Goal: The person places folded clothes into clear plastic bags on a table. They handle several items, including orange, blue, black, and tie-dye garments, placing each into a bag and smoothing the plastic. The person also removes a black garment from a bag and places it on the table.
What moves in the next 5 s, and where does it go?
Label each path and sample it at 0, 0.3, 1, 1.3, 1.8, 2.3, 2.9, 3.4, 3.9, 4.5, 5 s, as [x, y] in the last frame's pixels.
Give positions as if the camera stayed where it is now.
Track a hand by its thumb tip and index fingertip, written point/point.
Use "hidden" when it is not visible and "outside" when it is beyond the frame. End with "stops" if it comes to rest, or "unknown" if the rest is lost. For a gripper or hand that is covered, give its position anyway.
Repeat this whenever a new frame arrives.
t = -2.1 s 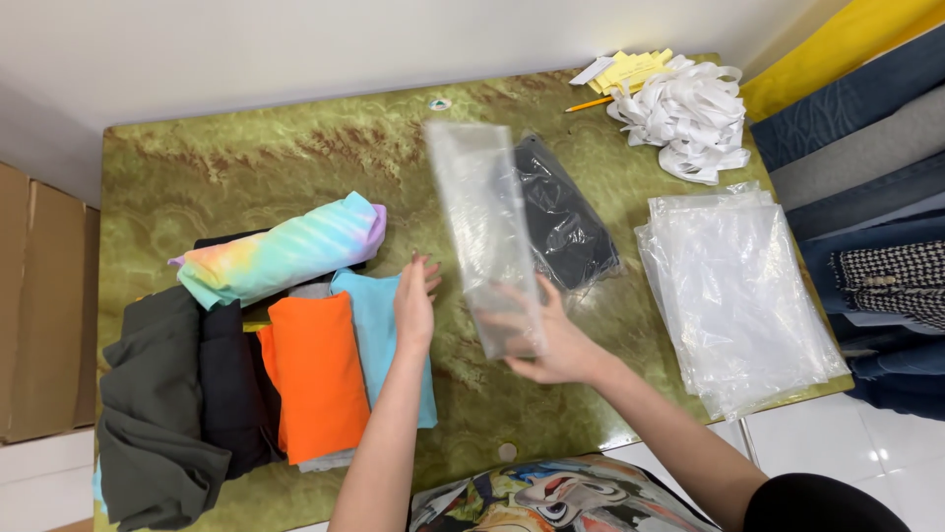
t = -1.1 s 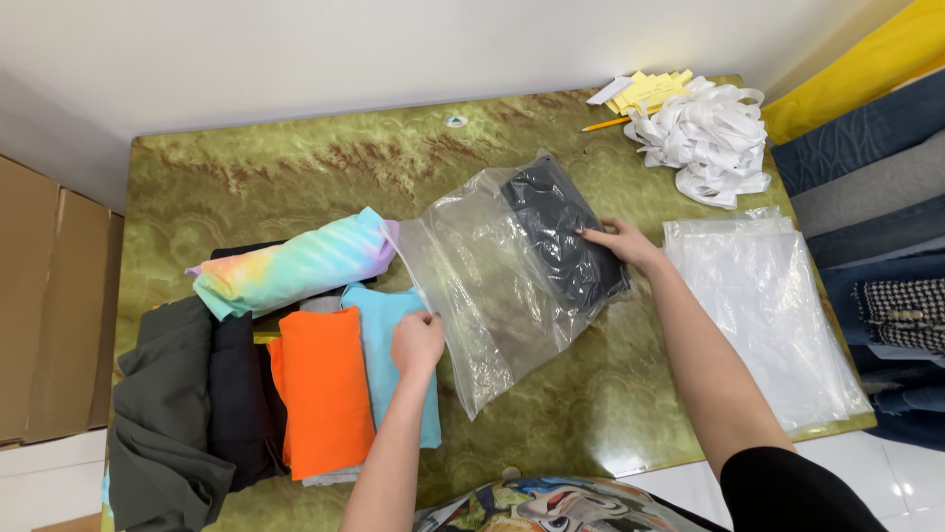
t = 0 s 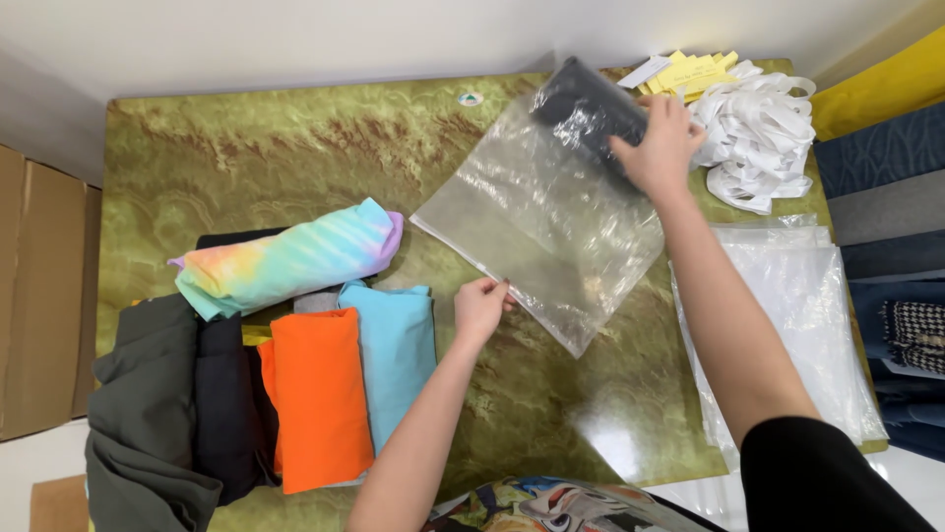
clear plastic zip bag: [549, 207] [548, 203] [549, 208] [550, 207] [547, 201] [546, 198] [546, 205] [553, 216] [500, 299] [474, 317] [477, 331]
folded black garment: [602, 126] [599, 136] [599, 136] [599, 136] [599, 136] [599, 136] [599, 136] [599, 136] [599, 136] [553, 235] [554, 280]
left hand: [505, 281]/[513, 300] [505, 285]/[511, 294] [491, 286]/[501, 287] [464, 267]/[463, 275] [449, 269]/[449, 281] [468, 266]/[472, 279] [473, 267]/[489, 257] [555, 258]/[553, 234] [537, 236]/[505, 233] [545, 238]/[502, 241] [535, 270]/[513, 262]
right hand: [609, 138]/[635, 104] [520, 293]/[519, 265] [522, 293]/[517, 289] [523, 291]/[518, 288] [481, 293]/[486, 281] [491, 289]/[493, 285] [501, 270]/[518, 281] [500, 310]/[522, 316] [537, 241]/[528, 229] [582, 229]/[580, 233] [604, 269]/[603, 272]

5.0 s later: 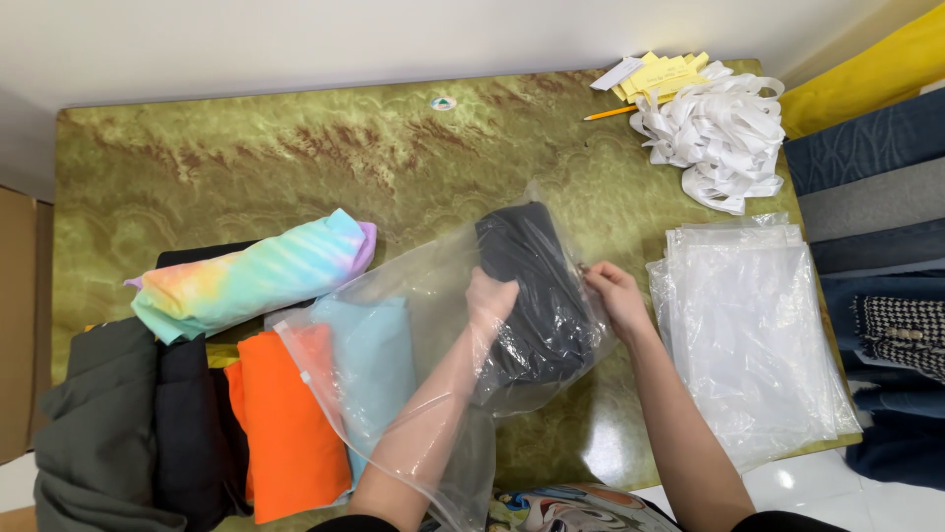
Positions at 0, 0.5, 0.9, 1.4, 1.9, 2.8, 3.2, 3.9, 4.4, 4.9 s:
clear plastic zip bag: [458, 347] [530, 306] [565, 259] [554, 251] [557, 250] [546, 254] [528, 264] [536, 261] [535, 273] [532, 274]
folded black garment: [534, 296] [447, 380] [282, 457] [139, 270] [140, 77] [212, 183] stops
left hand: [516, 283]/[493, 275] [466, 324]/[438, 305] [336, 380]/[326, 327] [119, 246]/[131, 209] [61, 55]/[64, 56] [346, 209]/[323, 186] [462, 313]/[441, 273] [468, 315]/[445, 276] [469, 318]/[442, 280] [504, 296]/[481, 259]
right hand: [585, 280]/[584, 283] [668, 240]/[670, 240] [699, 224]/[699, 244] [685, 231]/[687, 253] [681, 245]/[683, 257] [668, 237]/[670, 248] [647, 284]/[663, 282] [691, 324]/[697, 296] [713, 345]/[720, 326] [675, 190]/[688, 195]

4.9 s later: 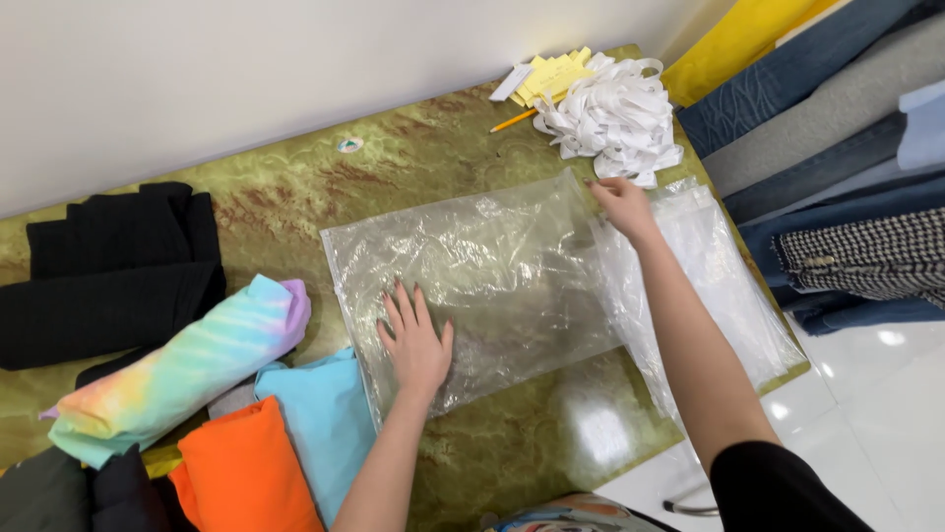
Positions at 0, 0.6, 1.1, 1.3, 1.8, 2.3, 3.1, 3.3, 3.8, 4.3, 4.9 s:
clear plastic zip bag: [472, 291] [478, 282] [477, 282] [471, 282] [471, 282] [475, 284] [534, 303] [544, 306] [560, 307] [561, 308] [536, 320]
left hand: [448, 321]/[418, 290] [446, 321]/[416, 290] [449, 319]/[419, 290] [448, 323]/[418, 291] [452, 329]/[420, 297] [450, 330]/[420, 298] [530, 200]/[537, 158] [574, 145]/[597, 77] [543, 149]/[538, 153] [526, 246]/[499, 211] [557, 361]/[546, 320]
right hand: [584, 182]/[599, 183] [576, 158]/[579, 163] [609, 193]/[626, 182] [630, 278]/[639, 273] [612, 320]/[630, 327] [632, 321]/[633, 323] [677, 338]/[696, 356] [695, 345]/[717, 367] [729, 329]/[732, 342] [732, 292]/[741, 312] [677, 346]/[683, 362]

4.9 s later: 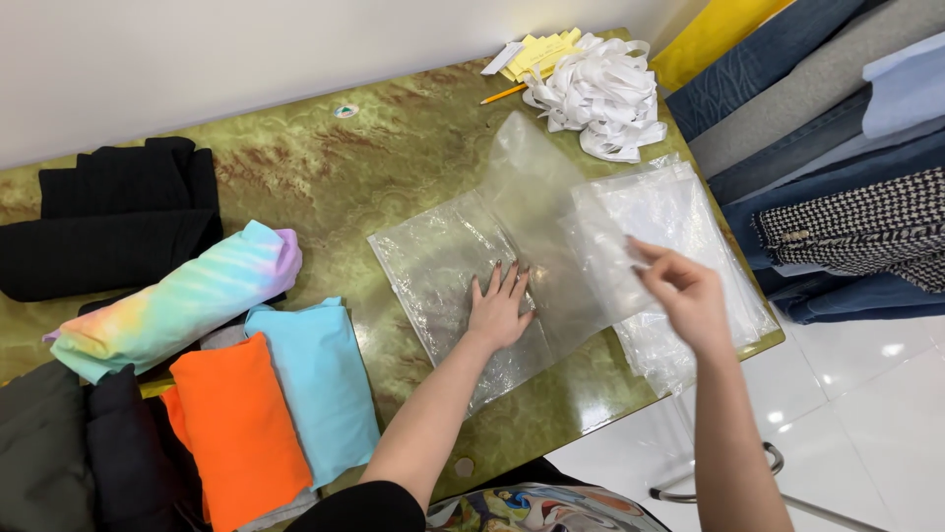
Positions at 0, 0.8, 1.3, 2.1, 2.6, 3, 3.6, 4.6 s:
clear plastic zip bag: [512, 266] [459, 303] [467, 301] [462, 298] [463, 300] [460, 302] [544, 279] [660, 267]
left hand: [533, 311]/[526, 274] [406, 244]/[384, 226] [454, 270]/[431, 238] [451, 271]/[430, 237] [451, 272]/[431, 239] [471, 326]/[444, 291] [456, 319]/[422, 284] [469, 331]/[443, 301]
right hand: [634, 272]/[639, 287] [469, 324]/[476, 320] [464, 299]/[473, 262] [456, 296]/[462, 259] [458, 298]/[463, 260] [496, 281]/[514, 258] [594, 251]/[589, 248] [628, 254]/[660, 236]

